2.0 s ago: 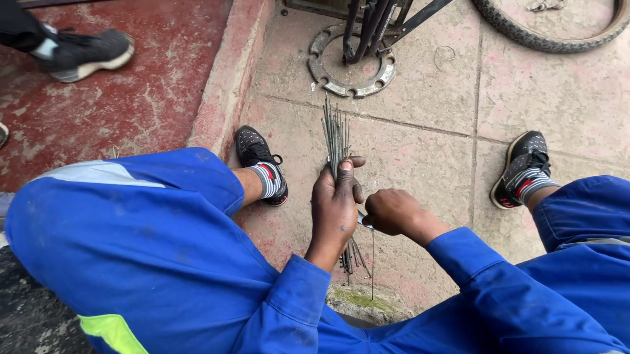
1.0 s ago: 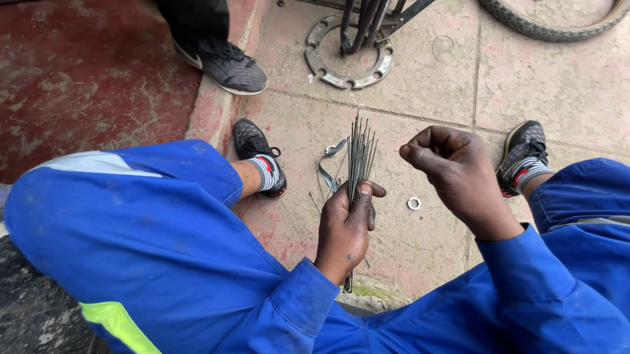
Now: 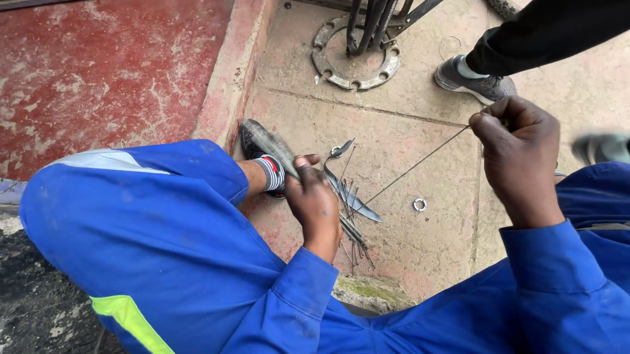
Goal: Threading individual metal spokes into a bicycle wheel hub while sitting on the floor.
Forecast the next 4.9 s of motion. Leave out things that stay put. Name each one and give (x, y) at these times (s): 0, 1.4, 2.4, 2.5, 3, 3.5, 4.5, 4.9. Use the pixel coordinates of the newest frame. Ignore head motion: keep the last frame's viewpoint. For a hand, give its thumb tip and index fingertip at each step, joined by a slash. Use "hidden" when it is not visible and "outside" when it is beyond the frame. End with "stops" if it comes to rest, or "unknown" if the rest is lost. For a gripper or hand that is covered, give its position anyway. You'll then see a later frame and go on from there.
bundle of metal spokes: (293, 169) (342, 152) (296, 153) (297, 153) (356, 164) (351, 168) stops
single metal spoke: (411, 169) (377, 187) (362, 203) (361, 210) (377, 191) (380, 164) (386, 164) (387, 164)
left hand: (297, 162)/(318, 158) (353, 150)/(368, 158) (309, 146)/(333, 151) (312, 146)/(334, 152) (379, 160)/(384, 158) (382, 167)/(376, 161) (386, 171)/(378, 166) (389, 172)/(380, 166)
right hand: (477, 118)/(479, 125) (396, 166)/(400, 169) (386, 182)/(397, 189) (385, 187)/(393, 194) (397, 171)/(400, 178) (418, 149)/(400, 143) (404, 154)/(401, 146) (398, 149)/(403, 152)

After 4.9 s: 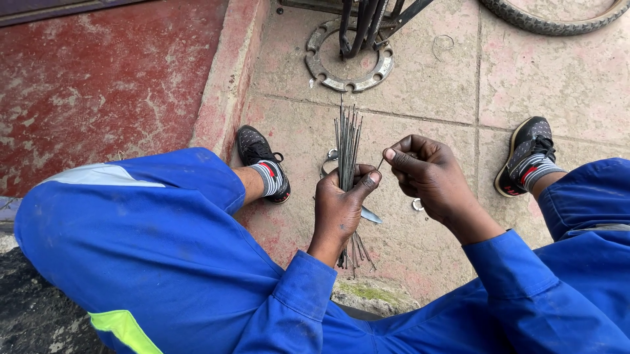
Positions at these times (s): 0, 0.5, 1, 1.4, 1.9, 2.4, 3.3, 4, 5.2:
left hand: (380, 176)/(372, 170) (382, 180)/(374, 174) (379, 183)/(375, 176) (382, 184)/(377, 177) (383, 186)/(380, 179) (381, 189)/(377, 182) (378, 179)/(373, 172) (381, 182)/(377, 178) (379, 180)/(376, 177)
right hand: (389, 153)/(394, 156) (383, 163)/(386, 162) (384, 168)/(386, 166) (379, 164)/(390, 171) (381, 158)/(392, 172) (380, 159)/(395, 175) (403, 137)/(394, 150) (376, 158)/(391, 164) (379, 155)/(399, 172)

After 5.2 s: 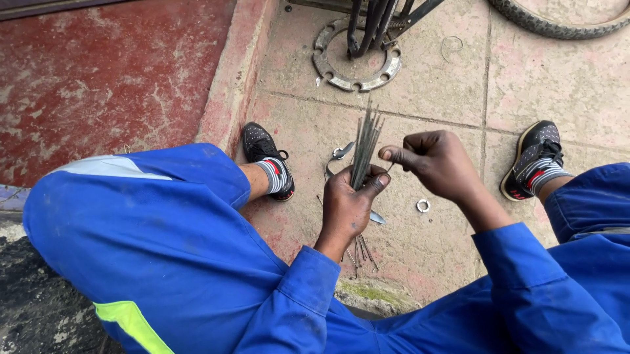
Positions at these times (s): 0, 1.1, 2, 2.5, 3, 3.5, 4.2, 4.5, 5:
bundle of metal spokes: (358, 174) (353, 173) (353, 173) (349, 171) (351, 172) (352, 173) (345, 165) (366, 173) (339, 170)
single metal spoke: hidden hidden hidden hidden hidden hidden hidden (381, 160) (387, 176)
left hand: (384, 179)/(381, 176) (381, 176)/(377, 174) (382, 176)/(378, 175) (376, 174)/(372, 173) (378, 175)/(375, 174) (379, 176)/(375, 174) (352, 157)/(372, 170) (374, 171)/(390, 187) (344, 166)/(362, 184)
right hand: (385, 155)/(404, 172) (391, 133)/(400, 169) (381, 150)/(393, 169) (378, 142)/(389, 171) (386, 132)/(393, 168) (373, 156)/(389, 169) (373, 151)/(384, 161) (378, 144)/(383, 147) (413, 126)/(411, 132)

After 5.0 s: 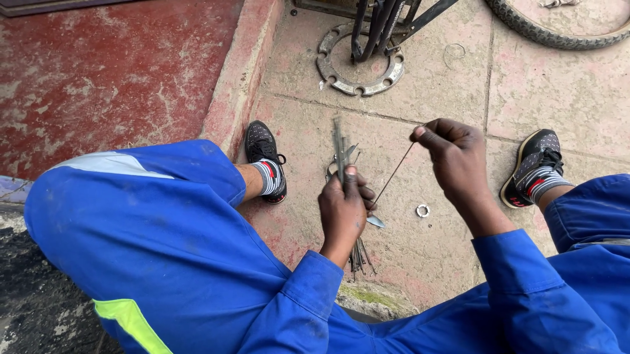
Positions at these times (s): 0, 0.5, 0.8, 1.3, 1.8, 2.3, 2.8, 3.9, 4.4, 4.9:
bundle of metal spokes: (343, 172) (349, 171) (356, 168) (348, 166) (354, 167) (358, 167) (364, 170) stops
single metal spoke: (391, 179) (370, 201) (380, 158) (373, 155) (379, 156) (385, 154) (393, 160) stops
left hand: (347, 168)/(365, 186) (364, 165)/(373, 170) (379, 161)/(379, 168) (373, 162)/(370, 162) (380, 161)/(377, 160) (383, 164)/(381, 164) (390, 169)/(387, 170) stops
right hand: (417, 130)/(415, 136) (383, 153)/(381, 161) (401, 140)/(389, 145) (409, 143)/(396, 139) (401, 143)/(393, 146) (401, 140)/(402, 142) (396, 138)/(404, 146) (399, 141)/(406, 147) (392, 145)/(407, 162) (409, 134)/(403, 145)

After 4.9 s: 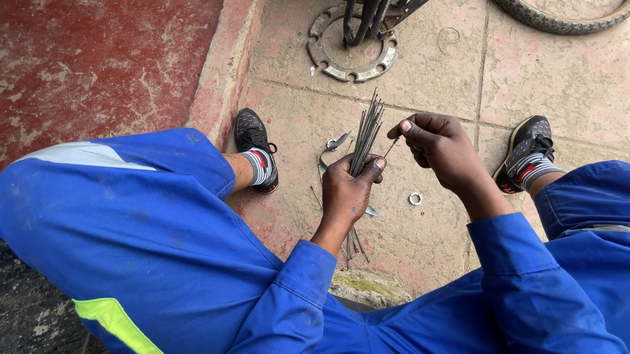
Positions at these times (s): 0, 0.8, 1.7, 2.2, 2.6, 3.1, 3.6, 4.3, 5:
right hand: (403, 123)/(396, 135) (386, 127)/(398, 150) (450, 90)/(436, 102) unknown

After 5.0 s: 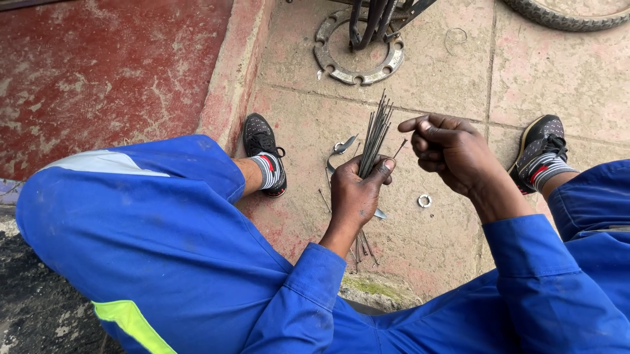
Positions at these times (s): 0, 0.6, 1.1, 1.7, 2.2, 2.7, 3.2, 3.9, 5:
bundle of metal spokes: (367, 164) (367, 165) (370, 164) (370, 165) (367, 165) (370, 165) (343, 161) (375, 164) (331, 166)
single metal spoke: (396, 154) (397, 155) (399, 156) (397, 156) (396, 155) (398, 157) (401, 170) hidden hidden
left hand: (391, 162)/(389, 165) (393, 164)/(391, 166) (395, 165)/(392, 169) (393, 165)/(391, 168) (390, 164)/(390, 166) (394, 166)/(391, 168) (359, 156)/(361, 161) (385, 158)/(399, 171) (336, 151)/(349, 163)
right hand: (421, 124)/(405, 128) (391, 133)/(405, 145) (393, 139)/(412, 154) (397, 139)/(412, 153) (402, 124)/(414, 153) (394, 136)/(408, 157) (414, 136)/(421, 141) (391, 135)/(398, 146) (459, 93)/(455, 107)

